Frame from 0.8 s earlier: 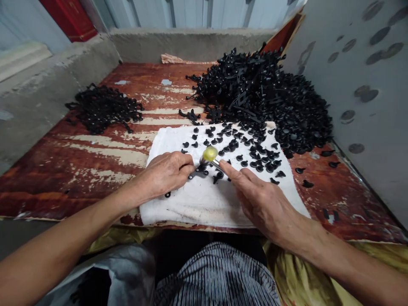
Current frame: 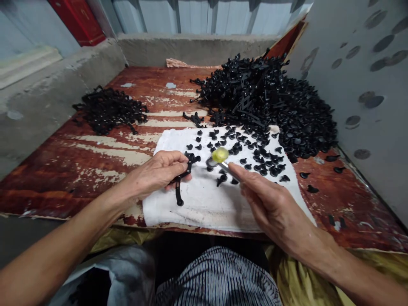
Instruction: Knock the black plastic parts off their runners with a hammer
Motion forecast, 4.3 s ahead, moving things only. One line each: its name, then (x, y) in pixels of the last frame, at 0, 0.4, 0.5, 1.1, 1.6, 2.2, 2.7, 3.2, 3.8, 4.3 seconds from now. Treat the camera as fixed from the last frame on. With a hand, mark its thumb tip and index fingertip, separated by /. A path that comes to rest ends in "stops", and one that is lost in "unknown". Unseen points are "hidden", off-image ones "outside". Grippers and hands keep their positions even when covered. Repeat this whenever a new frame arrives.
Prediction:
hammer with yellow and black head: (228, 167) (250, 172) (250, 171) (249, 171) (249, 171) (249, 163) (228, 168) (250, 181) (239, 175) (263, 179)
black plastic runner: (182, 176) (192, 177) (192, 177) (192, 177) (191, 177) (192, 177) (195, 178) (213, 175) (226, 189) (217, 182)
left hand: (190, 166)/(190, 170) (196, 166)/(198, 172) (197, 166)/(198, 172) (200, 165)/(199, 174) (198, 166)/(196, 176) (200, 168)/(194, 176) (201, 168)/(197, 174) (224, 163)/(215, 163) (217, 192)/(216, 187) (217, 181)/(207, 190)
right hand: (247, 188)/(225, 163) (257, 186)/(244, 164) (257, 185)/(244, 163) (258, 185)/(244, 162) (257, 185)/(244, 163) (262, 183)/(241, 154) (250, 189)/(224, 164) (241, 187)/(238, 165) (235, 177)/(229, 166) (260, 178)/(255, 170)

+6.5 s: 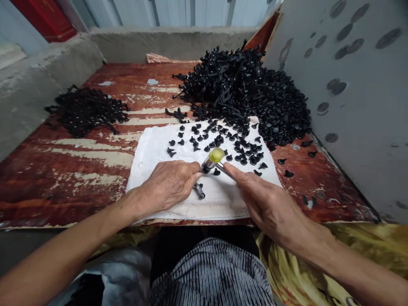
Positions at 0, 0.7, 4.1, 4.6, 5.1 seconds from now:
hammer with yellow and black head: (224, 169) (251, 185) hidden (238, 187) (241, 171)
black plastic runner: (198, 177) (190, 170) hidden hidden hidden
black plastic runner: (177, 114) (177, 114) (180, 115) (148, 102) (159, 166)
left hand: (198, 175)/(192, 183) (196, 173)/(199, 174) (173, 118)/(183, 117) (154, 104)/(150, 95) (173, 164)/(168, 157)
right hand: (246, 190)/(223, 165) (260, 201)/(245, 174) unknown

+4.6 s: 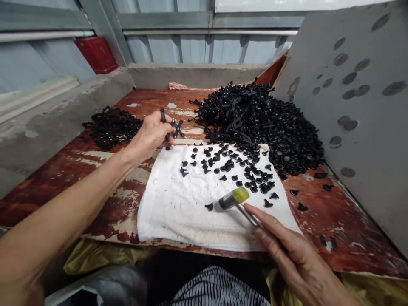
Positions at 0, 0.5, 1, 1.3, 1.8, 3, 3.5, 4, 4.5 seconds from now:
hammer with yellow and black head: (249, 217) (252, 200) (257, 216) (258, 217) (258, 218) (242, 215) (258, 214) (250, 209) (242, 205)
black plastic runner: (171, 129) (176, 189) (203, 205) (204, 207) (206, 206) (206, 207) stops
left hand: (175, 129)/(172, 122) (187, 186)/(182, 178) (210, 202)/(203, 196) (209, 204)/(204, 196) (211, 205)/(206, 198) (210, 204)/(202, 198) (208, 202)/(204, 199) (207, 202)/(204, 201) (208, 202)/(204, 204)
right hand: (260, 231)/(243, 204) (265, 218)/(243, 193) (267, 230)/(249, 204) (268, 232)/(250, 205) (268, 234)/(250, 207) (268, 242)/(244, 206) (269, 241)/(252, 203) unknown

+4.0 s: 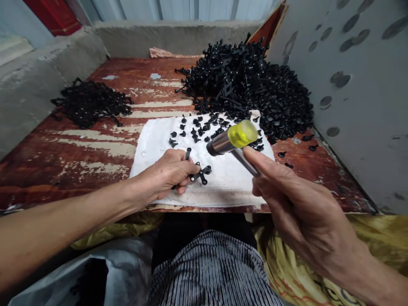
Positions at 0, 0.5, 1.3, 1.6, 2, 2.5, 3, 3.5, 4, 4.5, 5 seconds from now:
hammer with yellow and black head: (237, 165) (230, 163) (235, 170) (230, 140) (240, 158) (237, 158) (234, 155) (254, 160) (254, 160) (254, 159) (256, 149)
black plastic runner: (194, 171) (195, 172) (200, 171) (188, 167) (184, 159) (209, 178) (215, 186) (210, 169) (213, 166) (213, 165) (210, 163)
left hand: (198, 168)/(194, 166) (199, 168)/(194, 168) (197, 171)/(199, 171) (185, 167)/(187, 165) (191, 162)/(184, 161) (226, 178)/(214, 175) (235, 176)/(224, 163) (217, 156)/(209, 149) (220, 154)/(211, 147) (219, 154)/(212, 146) (218, 155)/(210, 150)

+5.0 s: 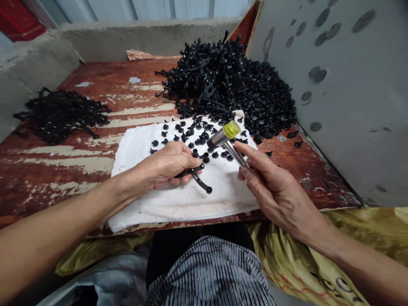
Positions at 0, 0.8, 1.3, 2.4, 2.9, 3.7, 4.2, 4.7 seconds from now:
hammer with yellow and black head: (238, 157) (232, 152) (249, 159) (255, 158) (257, 150) (264, 160) (264, 160) (258, 160)
black plastic runner: (194, 173) (194, 175) (195, 182) (203, 159) (199, 158) (205, 164) stops
left hand: (202, 163)/(194, 160) (205, 165)/(194, 163) (197, 176)/(206, 172) (202, 164)/(198, 160) (199, 152)/(196, 155) (210, 156)/(209, 162) (213, 157)/(211, 164) (211, 158)/(209, 168)
right hand: (245, 173)/(230, 146) (247, 175)/(228, 142) (250, 167)/(242, 145) (256, 164)/(246, 141) (261, 160)/(252, 138) (265, 156)/(255, 140) (265, 157)/(255, 139) (259, 164)/(248, 142)

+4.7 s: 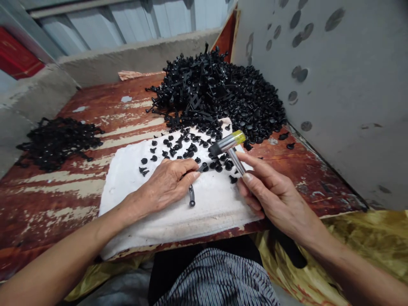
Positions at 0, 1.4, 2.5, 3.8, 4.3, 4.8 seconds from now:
hammer with yellow and black head: (242, 172) (239, 170) (239, 168) (238, 167) (238, 167) (227, 156)
black plastic runner: (191, 180) (192, 177) (181, 159) (181, 159) (181, 159) (187, 155)
left hand: (197, 172)/(196, 183) (195, 181)/(197, 185) (185, 157)/(187, 165) (186, 157)/(187, 164) (186, 157)/(186, 164) (185, 158)/(184, 168)
right hand: (243, 176)/(232, 153) (244, 179)/(232, 159) (245, 178)/(234, 159) (244, 179)/(232, 160) (244, 178)/(234, 159) (236, 172)/(216, 146)

